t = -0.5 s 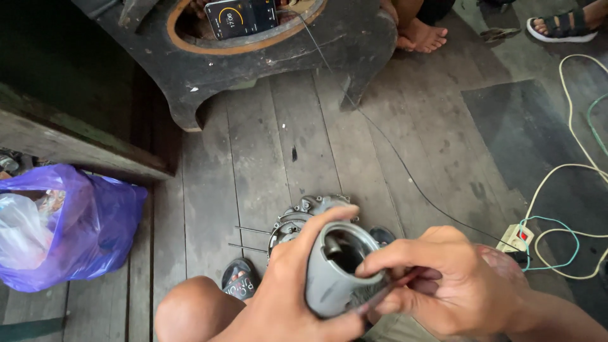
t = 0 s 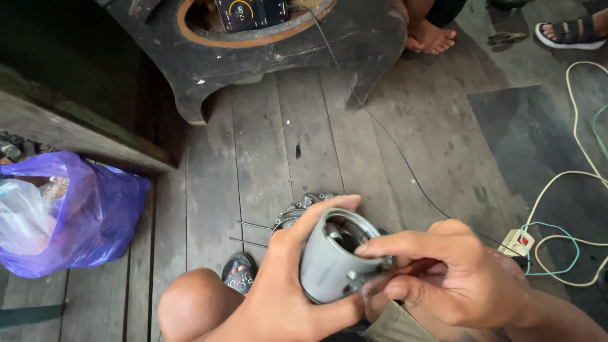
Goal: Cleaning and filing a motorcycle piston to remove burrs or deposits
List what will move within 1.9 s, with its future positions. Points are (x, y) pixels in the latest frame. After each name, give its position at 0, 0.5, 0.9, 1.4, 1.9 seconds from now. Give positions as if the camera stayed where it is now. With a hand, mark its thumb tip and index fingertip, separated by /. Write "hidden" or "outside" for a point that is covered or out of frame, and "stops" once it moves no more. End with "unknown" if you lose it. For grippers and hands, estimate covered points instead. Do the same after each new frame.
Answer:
grey metal motorcycle piston: (340, 256) (351, 247) (339, 246) (337, 250) (331, 244)
small red-handled metal file: (394, 276) (397, 258) (400, 261) (400, 267) (389, 256)
left hand: (379, 290)/(362, 202) (368, 277)/(345, 192) (361, 277)/(323, 210) (370, 279)/(302, 207) (351, 280)/(298, 206)
right hand: (388, 287)/(365, 253) (384, 271)/(364, 239) (382, 278)/(365, 241) (391, 282)/(379, 252) (405, 272)/(405, 234)

